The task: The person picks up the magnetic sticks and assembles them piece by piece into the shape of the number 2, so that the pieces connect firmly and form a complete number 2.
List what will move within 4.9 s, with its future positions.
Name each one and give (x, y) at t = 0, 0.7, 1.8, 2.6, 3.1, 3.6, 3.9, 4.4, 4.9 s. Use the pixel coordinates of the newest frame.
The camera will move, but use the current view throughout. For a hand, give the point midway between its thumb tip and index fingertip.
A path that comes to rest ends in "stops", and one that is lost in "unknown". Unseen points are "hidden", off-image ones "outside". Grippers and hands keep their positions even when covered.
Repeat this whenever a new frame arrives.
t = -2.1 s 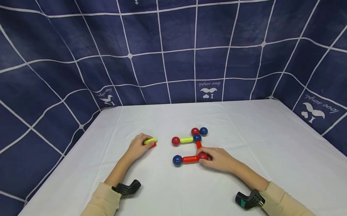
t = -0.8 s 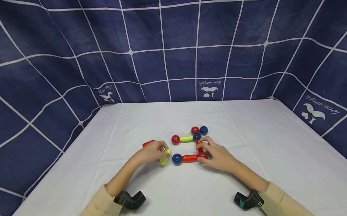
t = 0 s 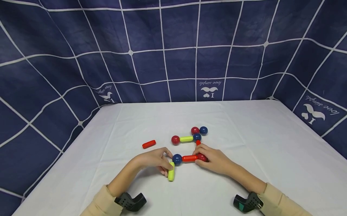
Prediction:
yellow-green magnetic stick: (171, 172) (177, 174) (178, 174) (178, 174) (178, 173) (178, 173) (179, 171) (183, 169) (183, 168)
blue magnetic ball: (203, 130) (203, 130) (203, 130) (203, 130) (203, 130) (206, 133) (207, 134) (200, 146) (193, 169)
left hand: (171, 167) (177, 167) (177, 162) (181, 163) (181, 161) (181, 161) (182, 160) (185, 158) (185, 157)
right hand: (193, 161) (193, 161) (192, 162) (200, 143) (203, 133) (201, 134) (203, 135) (195, 148) (186, 173)

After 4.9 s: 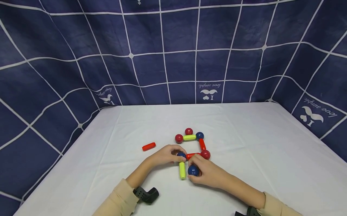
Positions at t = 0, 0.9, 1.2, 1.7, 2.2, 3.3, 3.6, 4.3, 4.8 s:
blue magnetic ball: (194, 171) (186, 183) (186, 184) (185, 183) (180, 188) (185, 184) (184, 182) stops
left hand: (185, 159) (184, 159) (184, 159) (184, 159) (184, 158) (185, 159) (184, 158) (185, 157) (159, 141)
right hand: (186, 174) (180, 191) (179, 193) (178, 191) (173, 195) (178, 192) (179, 182) (199, 155) (199, 155)

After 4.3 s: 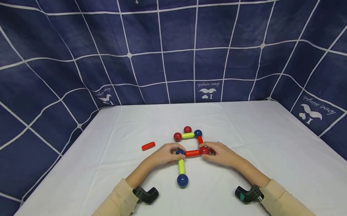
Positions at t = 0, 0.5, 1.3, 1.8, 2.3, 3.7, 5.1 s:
red magnetic stick: (148, 146) (153, 144) (159, 140) (193, 165) (198, 178) stops
red magnetic ball: (188, 130) (188, 130) (188, 130) (188, 130) (188, 130) (186, 129) (213, 164)
left hand: (184, 156) (158, 140) (158, 145) (190, 171) (194, 184) (197, 183) (198, 183)
right hand: (199, 154) (199, 154) (198, 154) (198, 154) (198, 153) (186, 128) (207, 167)

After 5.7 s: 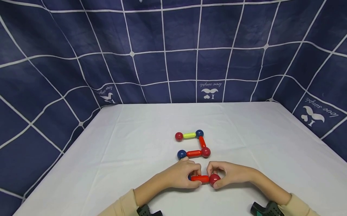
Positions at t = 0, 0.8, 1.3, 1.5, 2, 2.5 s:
yellow-green magnetic stick: hidden hidden (184, 166) (184, 168) (183, 162) (181, 156)
red magnetic stick: (200, 179) (200, 179) (199, 180) (200, 181) (198, 175) (195, 168)
blue magnetic ball: (189, 178) (189, 178) (185, 180) (185, 181) (184, 175) (181, 168)
red magnetic ball: (215, 179) (214, 179) (214, 180) (214, 180) (212, 175) (208, 168)
magnetic stick and ball assembly: (194, 154) (194, 154) (194, 154) (194, 154) (193, 149) (190, 145)
left hand: (199, 184) (199, 184) (185, 155) (185, 156) (182, 151) (180, 147)
right hand: (210, 183) (209, 183) (209, 160) (206, 155) (201, 151) (199, 146)

